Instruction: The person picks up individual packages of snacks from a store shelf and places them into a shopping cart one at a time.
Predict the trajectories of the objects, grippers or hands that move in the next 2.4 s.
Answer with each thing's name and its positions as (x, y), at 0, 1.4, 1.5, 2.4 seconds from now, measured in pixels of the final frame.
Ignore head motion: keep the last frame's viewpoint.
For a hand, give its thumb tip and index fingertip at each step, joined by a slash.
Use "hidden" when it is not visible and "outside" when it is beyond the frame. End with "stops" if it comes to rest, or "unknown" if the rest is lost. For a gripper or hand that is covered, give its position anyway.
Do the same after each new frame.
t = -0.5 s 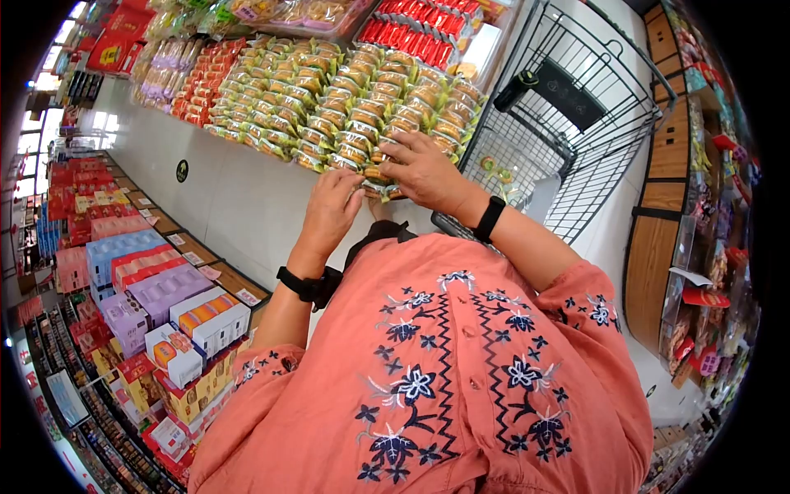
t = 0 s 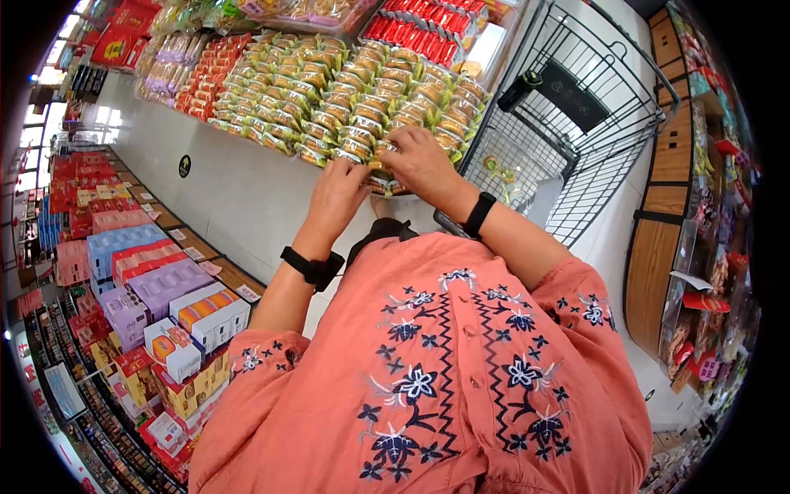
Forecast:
small cake in yellow-green wrapper: (384, 173) (530, 188) (526, 188) hidden
left hand: (367, 190)/(367, 173) (479, 199)/(477, 193) (489, 207)/(487, 200) (489, 219)/(488, 211)
right hand: (393, 167)/(383, 156) (535, 165)/(535, 160) (537, 182)/(537, 178) (500, 186)/(515, 170)

